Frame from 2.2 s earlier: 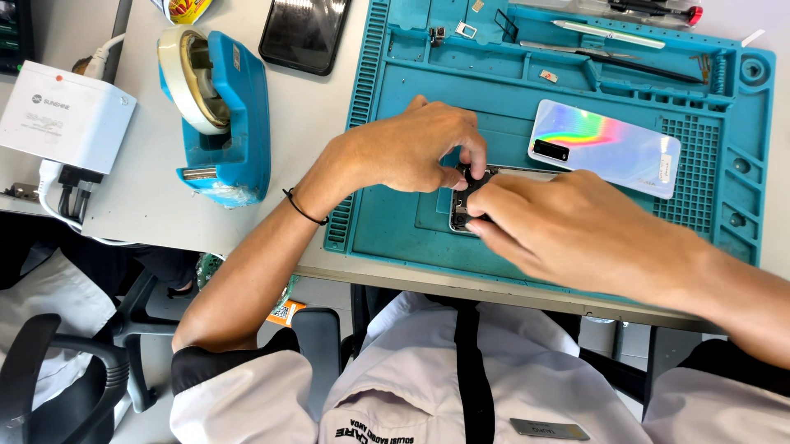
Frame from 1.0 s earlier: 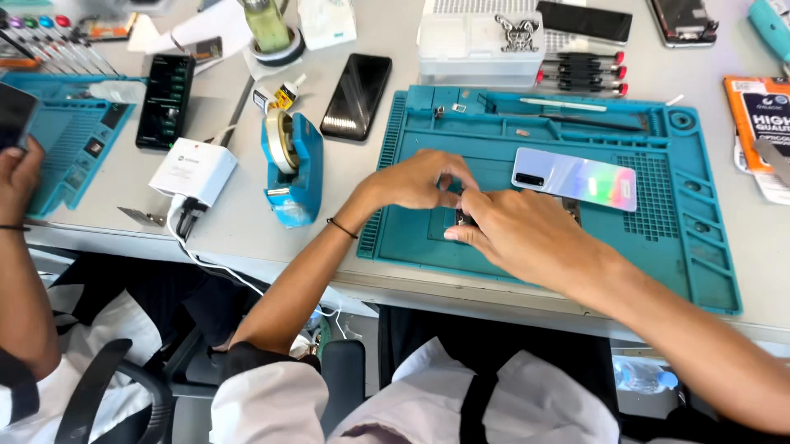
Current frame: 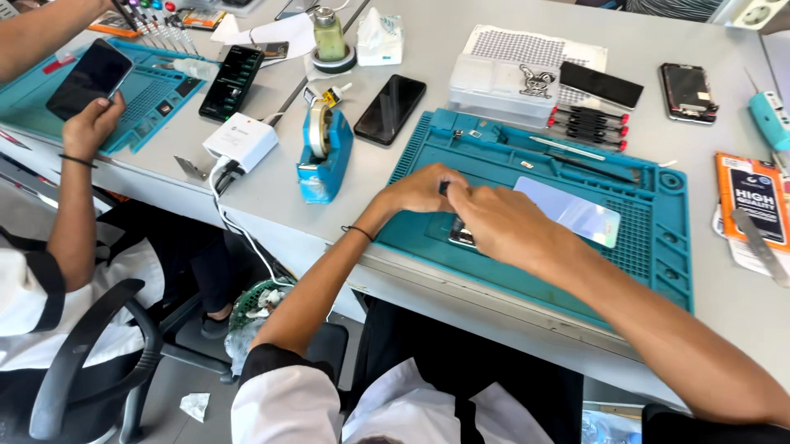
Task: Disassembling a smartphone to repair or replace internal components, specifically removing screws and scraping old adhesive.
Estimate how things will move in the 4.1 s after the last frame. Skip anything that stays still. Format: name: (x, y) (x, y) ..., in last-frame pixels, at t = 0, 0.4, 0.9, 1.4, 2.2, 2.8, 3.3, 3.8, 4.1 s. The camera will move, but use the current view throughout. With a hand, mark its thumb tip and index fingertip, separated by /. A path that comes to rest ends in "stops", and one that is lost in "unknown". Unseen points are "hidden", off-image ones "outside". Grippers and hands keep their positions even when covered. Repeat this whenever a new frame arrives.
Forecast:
black precision screwdriver: hidden (465, 220) (468, 224) (463, 222) (467, 207) (468, 204) hidden hidden hidden
left hand: (458, 206)/(477, 195) (445, 249)/(474, 210) (460, 255)/(471, 218) (440, 249)/(464, 226) (442, 232)/(461, 224) (445, 232)/(463, 224) (459, 229)/(482, 223) (441, 231)/(452, 221) (455, 235)/(468, 227)
right hand: (464, 225)/(455, 199) (471, 236)/(472, 207) (474, 239)/(477, 212) (463, 225)/(464, 204) (464, 213)/(468, 198) (465, 210)/(469, 198) (450, 208)/(482, 190) (444, 204)/(448, 194) (440, 212)/(434, 193)

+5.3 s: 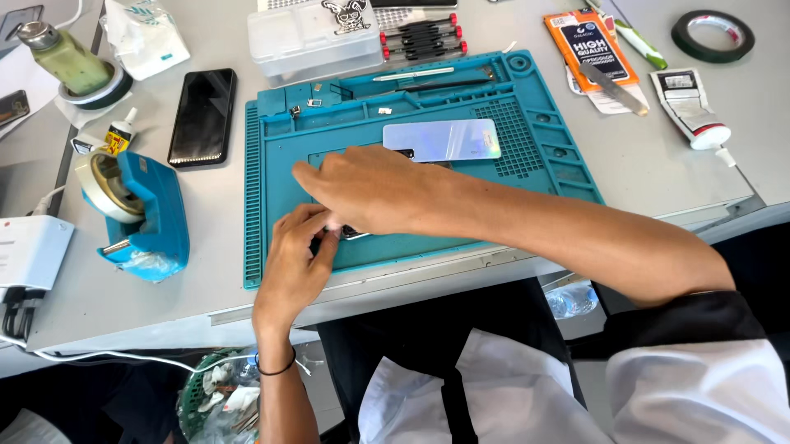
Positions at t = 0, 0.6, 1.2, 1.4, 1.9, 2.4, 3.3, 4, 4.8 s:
black precision screwdriver: hidden hidden (326, 182) (328, 171) (354, 155) (456, 137) (443, 139) stops
left hand: (334, 233)/(347, 216) (342, 219)/(346, 222) (337, 216)/(340, 210) (330, 215)/(334, 215) (316, 217)/(334, 196) (372, 248)/(349, 195) (367, 240)/(347, 194) stops
right hand: (342, 208)/(317, 184) (333, 209)/(307, 173) (318, 197)/(319, 184) (324, 187)/(333, 173) (345, 161)/(351, 147) (450, 129)/(459, 116) (435, 139)/(443, 125) (443, 143)/(450, 137) (458, 155)/(439, 132)

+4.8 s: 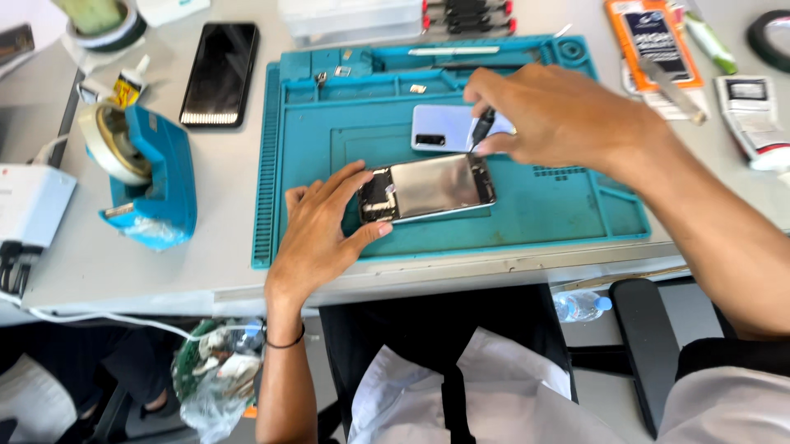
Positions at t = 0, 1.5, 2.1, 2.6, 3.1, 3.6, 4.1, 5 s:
black precision screwdriver: (483, 126) (478, 132) (494, 115) (498, 120) (490, 124) (492, 121) (489, 127) (497, 122)
left hand: (391, 225)/(374, 177) (459, 156)/(464, 158) (458, 151)/(466, 163) (303, 67)/(299, 70) (275, 91)/(284, 84) (363, 72)/(374, 93) (479, 158)/(472, 163) (426, 109)/(428, 116)
right hand: (497, 142)/(480, 115) (502, 135)/(488, 111) (490, 118)/(501, 102) (492, 123)/(497, 108) (492, 132)/(497, 115) (483, 128)/(501, 94) (504, 140)/(499, 116) (497, 124)/(505, 110)

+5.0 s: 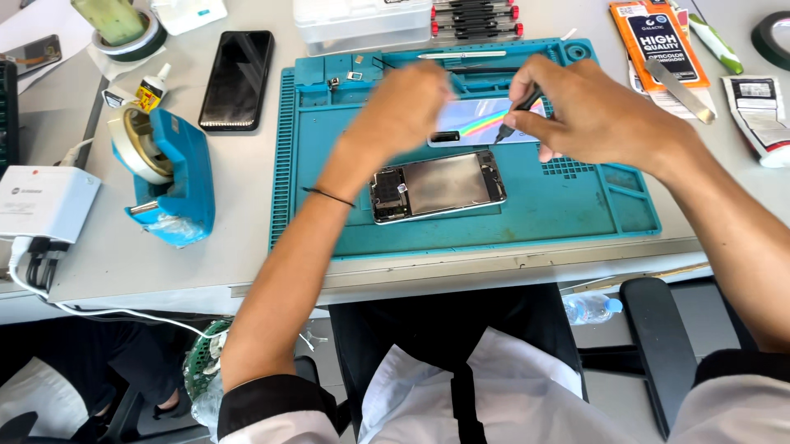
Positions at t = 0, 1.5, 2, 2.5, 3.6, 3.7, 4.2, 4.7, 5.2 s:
black precision screwdriver: (513, 120) (506, 129) (504, 129) (503, 126) (501, 137) (502, 131) (503, 135) (505, 123) (515, 134)
left hand: (441, 109)/(443, 116) (483, 172)/(491, 168) (481, 177)/(483, 169) (481, 176)/(484, 168) (478, 167)/(492, 164) (480, 166)/(492, 163) (484, 165)/(488, 167) (484, 168)/(489, 168) (477, 161)/(489, 170)
right hand: (514, 121)/(522, 108) (504, 151)/(504, 126) (491, 135)/(504, 121) (486, 133)/(506, 118) (507, 149)/(488, 94) (508, 138)/(497, 90) (513, 138)/(508, 111) (507, 135)/(499, 115) (505, 136)/(513, 127)

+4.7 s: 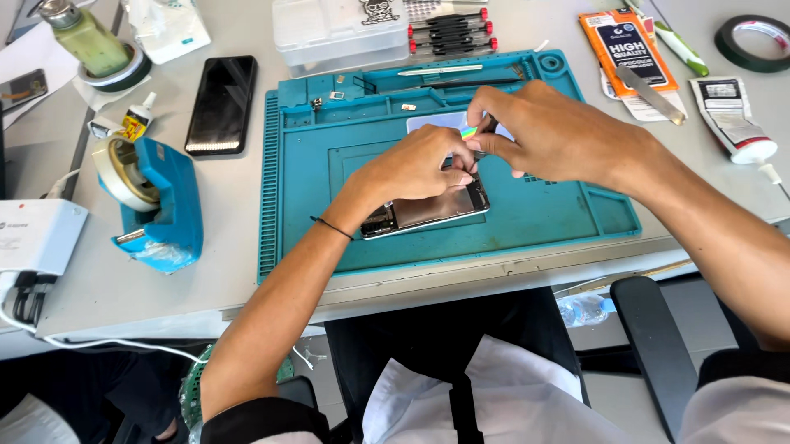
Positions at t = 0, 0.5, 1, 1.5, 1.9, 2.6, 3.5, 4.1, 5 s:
black precision screwdriver: (484, 136) (494, 145) (493, 147) (496, 149) (495, 154) (508, 152) (509, 159) (497, 163) (499, 164)
left hand: (468, 179)/(472, 179) (461, 173)/(473, 181) (465, 175)/(475, 184) (463, 173)/(476, 183) (463, 173)/(476, 184) (479, 190)/(482, 190) (277, 116)/(275, 94) (281, 116)/(275, 100) (298, 98)/(287, 95)
right hand: (486, 148)/(477, 128) (485, 148)/(491, 139) (481, 150)/(500, 128) (494, 158)/(505, 128) (505, 171)/(499, 137) (505, 163)/(513, 146) (506, 167)/(515, 153) (487, 170)/(501, 151) (507, 182)/(502, 144)

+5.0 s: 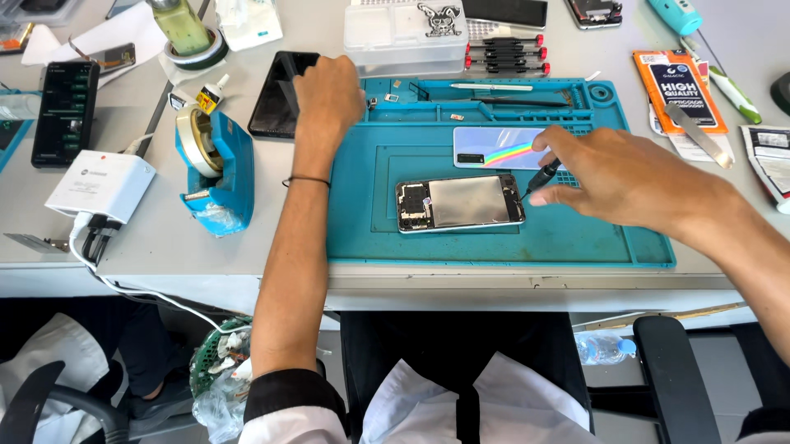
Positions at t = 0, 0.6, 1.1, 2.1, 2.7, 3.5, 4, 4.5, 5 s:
black precision screwdriver: (541, 179) (539, 181) (549, 174) (537, 200) (533, 203) (535, 199) (533, 200) (546, 179) (536, 186)
left hand: (356, 96)/(346, 92) (514, 212)/(518, 208) (521, 206)/(506, 213) (362, 112)/(338, 106) (419, 98)/(399, 109) (517, 225)/(513, 224) (518, 230)/(514, 229) (471, 166)/(465, 163) (326, 104)/(321, 86)
right hand: (546, 197)/(547, 160) (537, 192)/(548, 169) (548, 181)/(556, 164) (549, 212)/(552, 179) (531, 210)/(539, 200) (550, 219)/(547, 181) (537, 232)/(537, 189) (546, 194)/(551, 173) (524, 196)/(537, 188)

